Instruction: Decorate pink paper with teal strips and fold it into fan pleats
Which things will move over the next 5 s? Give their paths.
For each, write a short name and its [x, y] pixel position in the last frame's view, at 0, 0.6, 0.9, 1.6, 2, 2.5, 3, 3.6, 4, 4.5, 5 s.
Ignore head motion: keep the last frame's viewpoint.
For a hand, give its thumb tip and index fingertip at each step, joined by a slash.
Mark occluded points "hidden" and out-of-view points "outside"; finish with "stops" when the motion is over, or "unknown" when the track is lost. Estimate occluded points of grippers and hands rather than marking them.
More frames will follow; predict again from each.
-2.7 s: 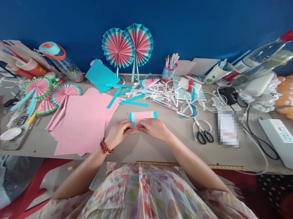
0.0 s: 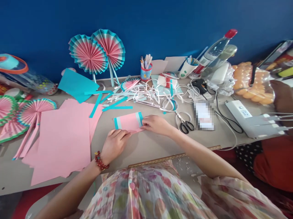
left hand: [127, 138]/[132, 135] [126, 138]/[132, 134] [127, 138]/[132, 134] [125, 139]/[132, 134] [125, 140]/[133, 134] [129, 161]/[127, 136] [111, 142]/[112, 134] [121, 128]/[128, 123] [123, 135]/[127, 132] [123, 136]/[123, 138] [124, 136]/[124, 139]
right hand: [142, 127]/[146, 127] [141, 128]/[145, 128] [141, 129]/[144, 127] [143, 129]/[145, 126] [145, 143]/[141, 129] [142, 144]/[140, 129] [136, 135]/[132, 133] [144, 131]/[147, 117] [139, 133]/[134, 132] [147, 133]/[144, 133] [140, 135]/[138, 135]

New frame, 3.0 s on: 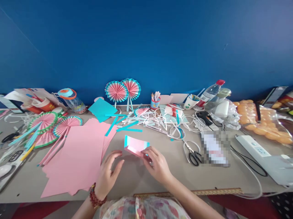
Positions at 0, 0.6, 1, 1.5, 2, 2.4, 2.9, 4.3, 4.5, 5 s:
small pink paper with teal edge strips: [136, 146] [142, 142] [139, 147] stops
left hand: [121, 161]/[123, 153] [132, 149]/[138, 145] [133, 156]/[136, 154] [132, 157]/[132, 160] [133, 158]/[132, 161] [133, 157]/[135, 157] [132, 156]/[134, 156] [132, 153]/[129, 155] stops
right hand: [144, 158]/[141, 155] [153, 155]/[156, 141] [147, 157]/[143, 155] [155, 158]/[152, 158] [147, 159]/[145, 160] [152, 157]/[153, 158] [140, 155]/[141, 156] [139, 153]/[141, 154] stops

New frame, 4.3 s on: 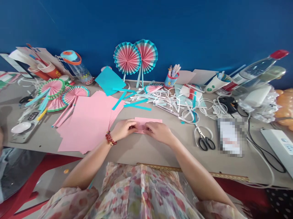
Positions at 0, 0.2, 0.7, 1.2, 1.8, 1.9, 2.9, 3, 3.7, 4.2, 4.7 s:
left hand: [138, 129]/[135, 131] [138, 129]/[136, 131] [139, 130]/[136, 130] [138, 130]/[136, 130] [137, 130]/[137, 131] [138, 130]/[136, 131] [139, 130]/[136, 131] [138, 130]/[136, 131] [146, 134]/[147, 132] stops
right hand: [146, 130]/[147, 131] [146, 130]/[147, 130] [146, 130]/[148, 131] [144, 130]/[147, 130] [147, 130]/[149, 131] [150, 130]/[152, 131] [150, 131]/[153, 132] [150, 131]/[152, 132] [158, 132]/[160, 134] stops

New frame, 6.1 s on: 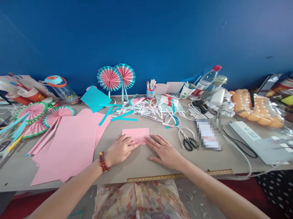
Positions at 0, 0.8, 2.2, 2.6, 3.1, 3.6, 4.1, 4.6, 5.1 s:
small pink paper with teal edge strips: [136, 136] [135, 137] [134, 137] [133, 134] [132, 131] [141, 118] [136, 124] [138, 133] [140, 135]
left hand: [132, 149]/[140, 144] [134, 169]/[137, 143] [127, 141]/[129, 125] [140, 141]/[145, 129] [122, 125]/[124, 125] [135, 134]/[137, 128] [130, 131]/[134, 131] [130, 142]/[133, 144] [132, 142]/[133, 146]
right hand: [150, 159]/[145, 140] [148, 167]/[143, 142] [128, 155]/[123, 132] [130, 154]/[124, 135] [133, 141]/[133, 136] [146, 124]/[146, 118] [138, 138]/[137, 126] [153, 142]/[151, 138] [144, 141]/[144, 143]

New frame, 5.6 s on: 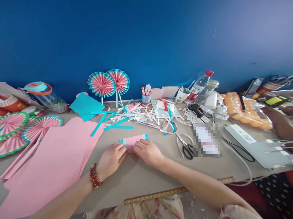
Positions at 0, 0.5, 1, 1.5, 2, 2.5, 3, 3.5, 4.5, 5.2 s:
right hand: [135, 150]/[136, 150] [135, 147]/[137, 148] [136, 147]/[137, 148] [137, 147]/[137, 148] [137, 148]/[137, 148] [137, 148]/[137, 148] [137, 148]/[136, 148] [140, 147]/[139, 148] [141, 146]/[143, 146] [139, 147]/[142, 145]

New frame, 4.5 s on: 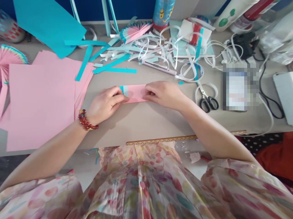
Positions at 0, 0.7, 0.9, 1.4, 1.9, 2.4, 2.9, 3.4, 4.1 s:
left hand: [122, 99]/[129, 101] [122, 99]/[128, 100] [133, 109]/[139, 102] [141, 114]/[147, 100] [144, 116]/[148, 98] [144, 118]/[147, 98] [146, 121]/[148, 99] [145, 121]/[147, 98] [132, 130]/[130, 101]
right hand: [145, 96]/[148, 96] [144, 97]/[147, 95] [144, 97]/[147, 95] [159, 96]/[162, 98] [158, 97]/[162, 99] [157, 98]/[161, 100] [158, 97]/[160, 97] [156, 118]/[151, 98] [154, 116]/[153, 95]

